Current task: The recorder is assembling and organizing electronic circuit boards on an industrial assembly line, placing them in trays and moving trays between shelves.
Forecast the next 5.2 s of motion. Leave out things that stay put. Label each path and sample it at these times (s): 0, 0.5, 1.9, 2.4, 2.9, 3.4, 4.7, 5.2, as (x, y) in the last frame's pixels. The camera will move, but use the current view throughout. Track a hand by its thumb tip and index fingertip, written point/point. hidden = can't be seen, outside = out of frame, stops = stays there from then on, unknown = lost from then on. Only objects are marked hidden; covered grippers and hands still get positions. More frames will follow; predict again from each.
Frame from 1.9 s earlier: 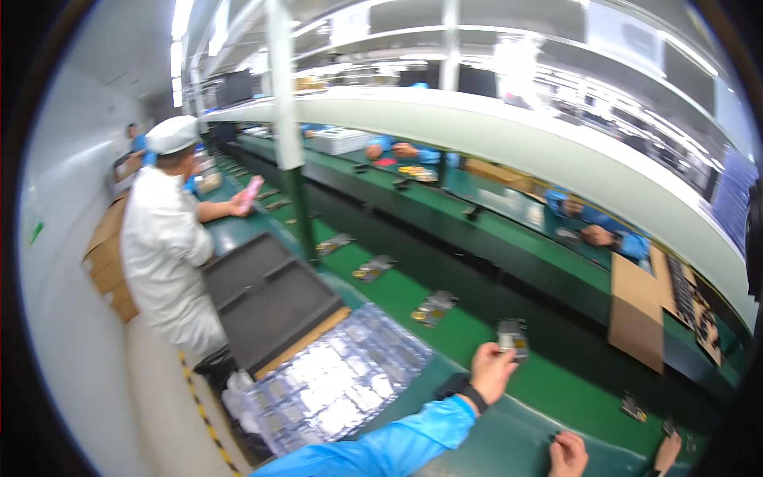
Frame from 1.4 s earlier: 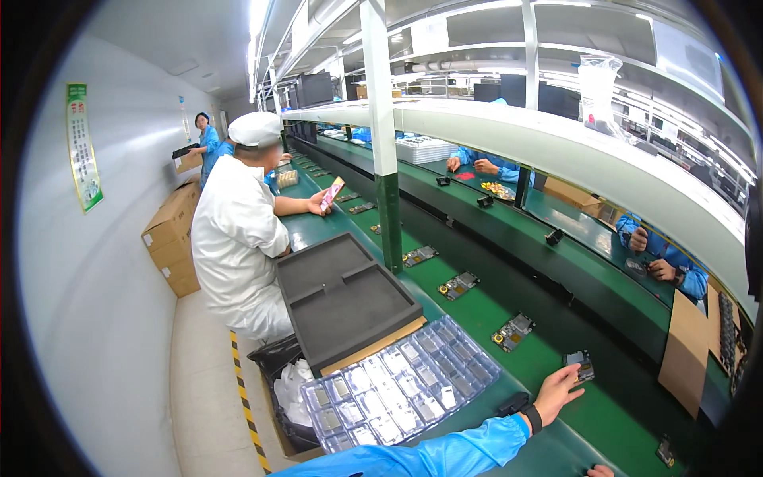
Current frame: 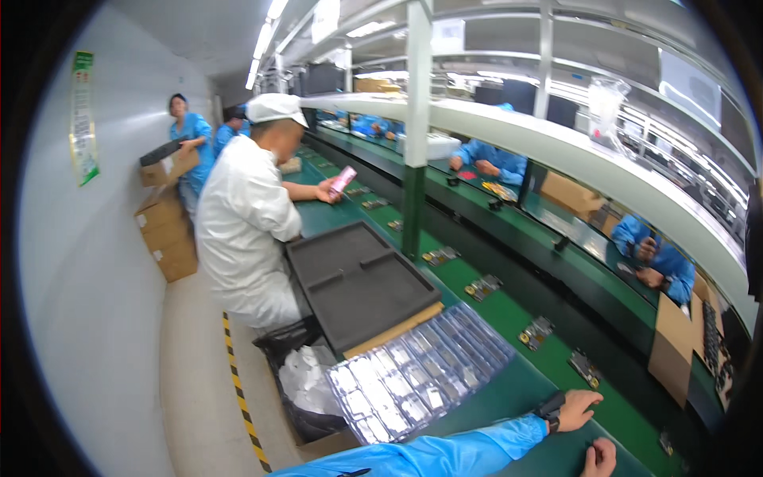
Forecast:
circuit board with yellow ring: (536, 332) (536, 332) (536, 332) (536, 332) (536, 332) (592, 366) (585, 443) (582, 446)
small metal shield cover: hidden hidden hidden (550, 412) (574, 458) (567, 463) (559, 465) (559, 465)
left hand: (588, 412)/(599, 395) (589, 435)/(597, 424) (597, 424)/(599, 420) (584, 411)/(588, 406) (552, 373)/(544, 349) (554, 365)/(555, 352) (552, 462)/(563, 445) (552, 463)/(565, 447)
right hand: (592, 448)/(597, 441) (453, 427)/(454, 408) (363, 415)/(360, 404) (551, 408)/(558, 399) (574, 466)/(579, 459) (566, 469)/(570, 461) outside/(567, 465) outside/(566, 466)

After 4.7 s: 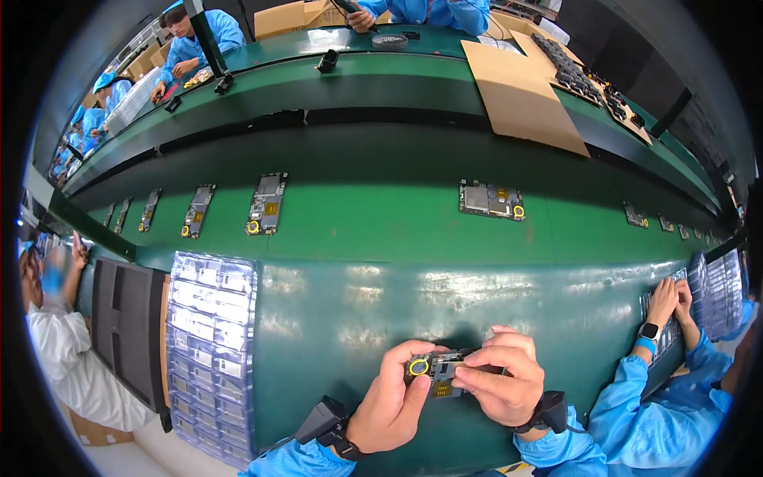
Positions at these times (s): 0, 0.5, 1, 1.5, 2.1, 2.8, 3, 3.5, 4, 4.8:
circuit board with yellow ring: (444, 372) (443, 376) (439, 376) (434, 382) (444, 371) (439, 378) (439, 378) (442, 385) (440, 387) (435, 383)
left hand: (428, 378)/(428, 344) (429, 382)/(430, 351) (432, 382)/(429, 356) (426, 380)/(418, 361) (438, 382)/(429, 365) (431, 382)/(422, 365) (429, 382)/(421, 366) (420, 374)/(412, 353) (416, 367)/(415, 344) (422, 371)/(416, 350)
right hand: (456, 385)/(456, 373) (454, 388)/(455, 376) (452, 389)/(452, 378) (444, 396)/(447, 385) (452, 373)/(466, 363) (453, 375)/(464, 366) (450, 375)/(463, 366) (450, 383)/(451, 359) (456, 379)/(453, 366) (446, 374)/(455, 364)

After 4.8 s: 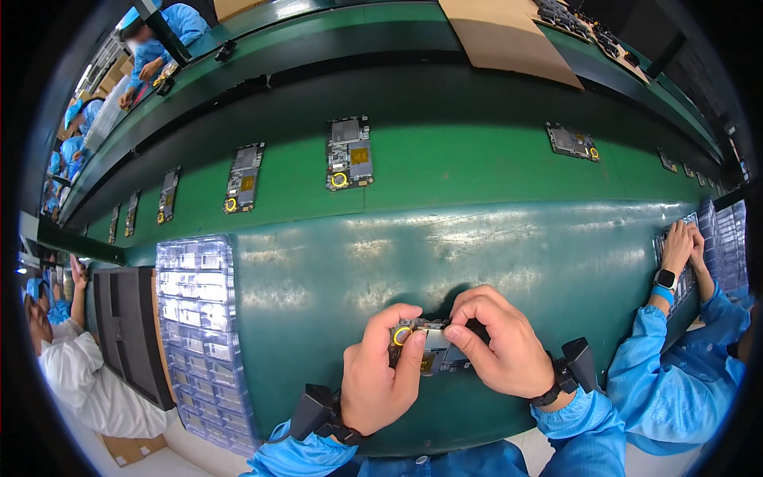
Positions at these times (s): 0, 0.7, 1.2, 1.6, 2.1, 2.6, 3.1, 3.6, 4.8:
circuit board with yellow ring: (438, 346) (436, 348) (432, 346) (432, 347) (431, 344) (428, 338) (372, 252) (269, 160) (270, 173)
circuit board with yellow ring: (244, 178) (244, 178) (244, 178) (244, 178) (244, 178) (244, 178) (244, 178) (244, 178) (328, 152)
small metal shield cover: (436, 339) (433, 339) (423, 340) (424, 344) (422, 338) (420, 324) (364, 234) hidden hidden
left hand: (421, 335)/(411, 310) (414, 333)/(408, 306) (407, 340)/(398, 311) (408, 348)/(396, 322) (412, 337)/(405, 311) (410, 326)/(404, 310) (350, 255)/(350, 246) (296, 161)/(286, 166) (393, 188)/(365, 133)
right hand: (450, 335)/(459, 323) (442, 349)/(446, 319) (441, 346)/(441, 322) (443, 344)/(436, 330) (434, 348)/(436, 331) (429, 342)/(430, 320) (462, 265)/(465, 239) (451, 276)/(451, 259) (378, 158)/(416, 137)

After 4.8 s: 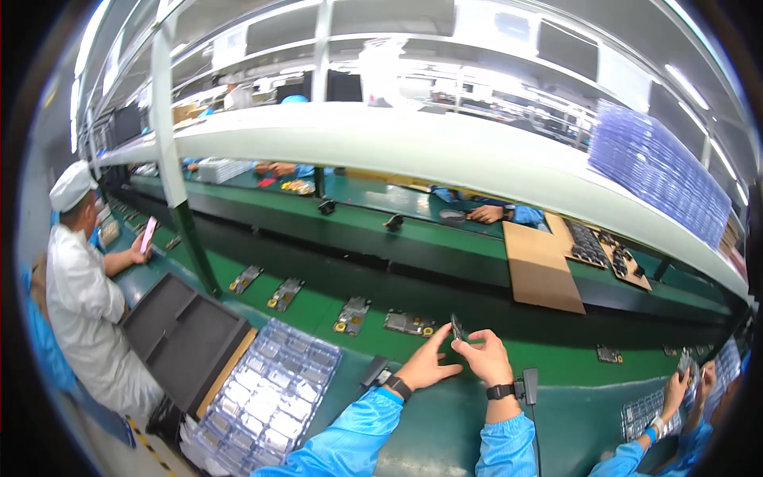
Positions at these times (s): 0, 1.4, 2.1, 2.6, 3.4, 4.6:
circuit board with yellow ring: (459, 330) (454, 353) (462, 367) (473, 441) (463, 418) (456, 432)
small metal shield cover: hidden hidden (337, 386) (483, 415) (458, 432) (455, 440)
left hand: (458, 363)/(451, 325) (471, 343)/(469, 337) (450, 345)/(453, 337) (477, 417)/(474, 422) (441, 420)/(449, 408) (447, 437)/(447, 423)
right hand: (459, 342)/(481, 336) (237, 413)/(234, 404) (334, 390)/(335, 377) (491, 417)/(491, 414) (466, 446)/(471, 431) (464, 454)/(464, 439)

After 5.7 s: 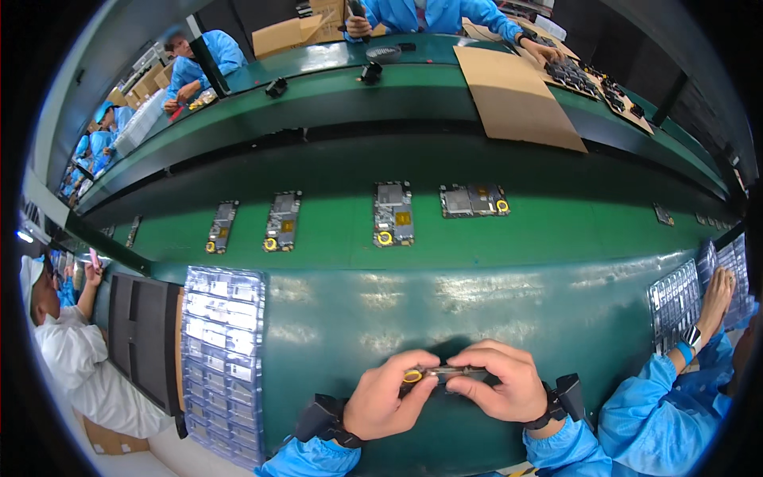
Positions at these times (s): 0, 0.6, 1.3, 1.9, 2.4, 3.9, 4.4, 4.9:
circuit board with yellow ring: (439, 374) (446, 327) (485, 286) (372, 210) stops
circuit board with yellow ring: (283, 221) (283, 221) (338, 195) (355, 241) (381, 238) (420, 357) (421, 369) (423, 370)
small metal shield cover: (439, 373) (439, 363) (452, 335) hidden hidden (453, 222) stops
left hand: (436, 380)/(430, 358) (422, 341)/(424, 326) (340, 228)/(315, 213) (338, 283)/(313, 251) (384, 254)/(354, 240) (393, 359)/(408, 333) (390, 373)/(400, 332) (394, 373)/(402, 336)
right hand: (454, 381)/(456, 362) (456, 350)/(465, 312) (476, 303)/(481, 282) (352, 193)/(337, 165) (201, 410)/(192, 405) (436, 373)/(427, 362) stops

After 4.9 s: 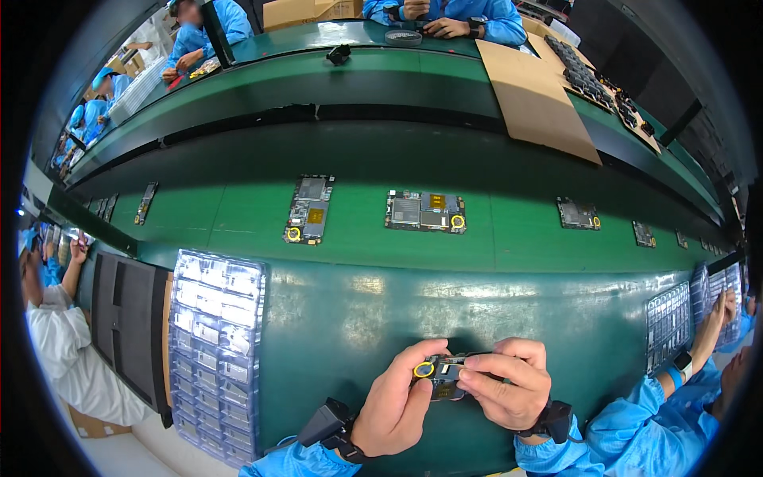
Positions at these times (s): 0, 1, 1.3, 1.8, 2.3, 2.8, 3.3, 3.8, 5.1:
circuit board with yellow ring: (446, 376) (455, 365) (455, 370) (452, 370) (445, 375) (442, 376) (435, 380) (437, 373) (306, 180)
left hand: (423, 381)/(437, 343) (434, 374)/(428, 359) (439, 379)/(437, 366) (435, 376)/(437, 364) (432, 374)/(430, 361) (428, 373)/(425, 360) (421, 374)/(419, 359) (419, 371)/(418, 342) (324, 186)/(308, 184)
right hand: (464, 382)/(461, 374) (454, 377)/(464, 364) (455, 377)/(471, 367) (455, 377)/(470, 367) (453, 374)/(466, 364) (451, 370)/(462, 361) (443, 373)/(448, 358) (441, 376)/(439, 355) (454, 298)/(451, 289)

